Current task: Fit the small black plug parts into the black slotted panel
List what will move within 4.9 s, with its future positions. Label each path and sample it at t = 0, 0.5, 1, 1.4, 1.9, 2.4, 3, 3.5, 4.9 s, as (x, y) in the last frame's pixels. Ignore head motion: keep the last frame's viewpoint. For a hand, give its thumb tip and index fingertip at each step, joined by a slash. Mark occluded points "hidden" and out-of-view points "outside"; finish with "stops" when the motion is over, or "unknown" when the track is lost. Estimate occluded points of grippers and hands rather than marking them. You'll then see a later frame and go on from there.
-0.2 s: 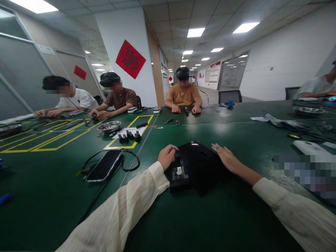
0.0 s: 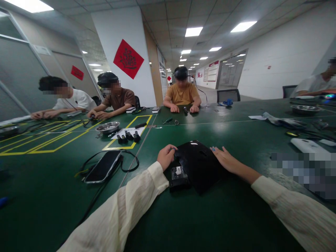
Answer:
black slotted panel: (201, 165) (201, 165) (201, 165) (202, 164) (203, 164) (204, 164) (202, 164) (203, 165) (208, 161)
small black plug module: (179, 176) (178, 178) (184, 185) (203, 146) (207, 146) (206, 144) (205, 147) (202, 148) (209, 147)
left hand: (174, 150)/(177, 150) (174, 149)/(177, 150) (172, 151)/(175, 150) (177, 164)/(184, 156) (180, 168)/(188, 160) (179, 168)/(188, 158) (180, 168)/(188, 159) (179, 167)/(188, 160) (179, 152)/(172, 139)
right hand: (212, 151)/(207, 148) (185, 204)/(172, 179) (190, 195)/(178, 191) (210, 145)/(202, 137) (213, 139)/(208, 134) (208, 144)/(207, 134) (204, 148)/(200, 138) (202, 149)/(196, 139) (215, 136)/(212, 134)

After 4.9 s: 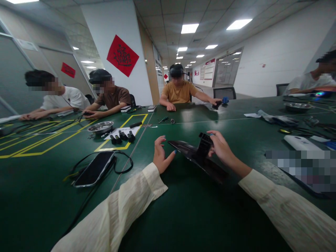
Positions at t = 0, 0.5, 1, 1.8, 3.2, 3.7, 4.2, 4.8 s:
black slotted panel: (202, 162) (203, 156) (200, 157) (195, 160) (193, 160) (194, 159) (189, 158) (190, 155)
left hand: (174, 152)/(166, 139) (171, 149)/(167, 140) (170, 151)/(170, 138) (168, 145)/(170, 136) (169, 146)/(166, 137) (170, 147)/(168, 139) (170, 159)/(176, 150) (184, 166)/(197, 173)

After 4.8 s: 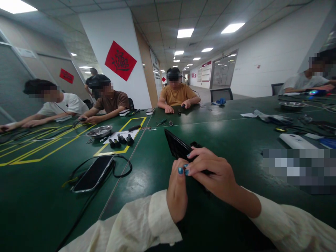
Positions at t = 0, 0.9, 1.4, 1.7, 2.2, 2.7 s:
black slotted panel: (183, 155) (190, 164) (192, 162) stops
small black plug module: hidden (194, 153) (196, 151) (202, 151) (205, 159) (207, 160)
left hand: (180, 167)/(193, 173) (177, 158)/(183, 159) (180, 157)/(185, 160) (174, 158)/(177, 160) (181, 155)/(181, 164) (182, 156)/(182, 163)
right hand: (191, 171)/(188, 176) (217, 163)/(206, 142) (197, 143)/(195, 147) (200, 148)/(198, 149) (205, 153)/(203, 156) (203, 154)/(200, 157)

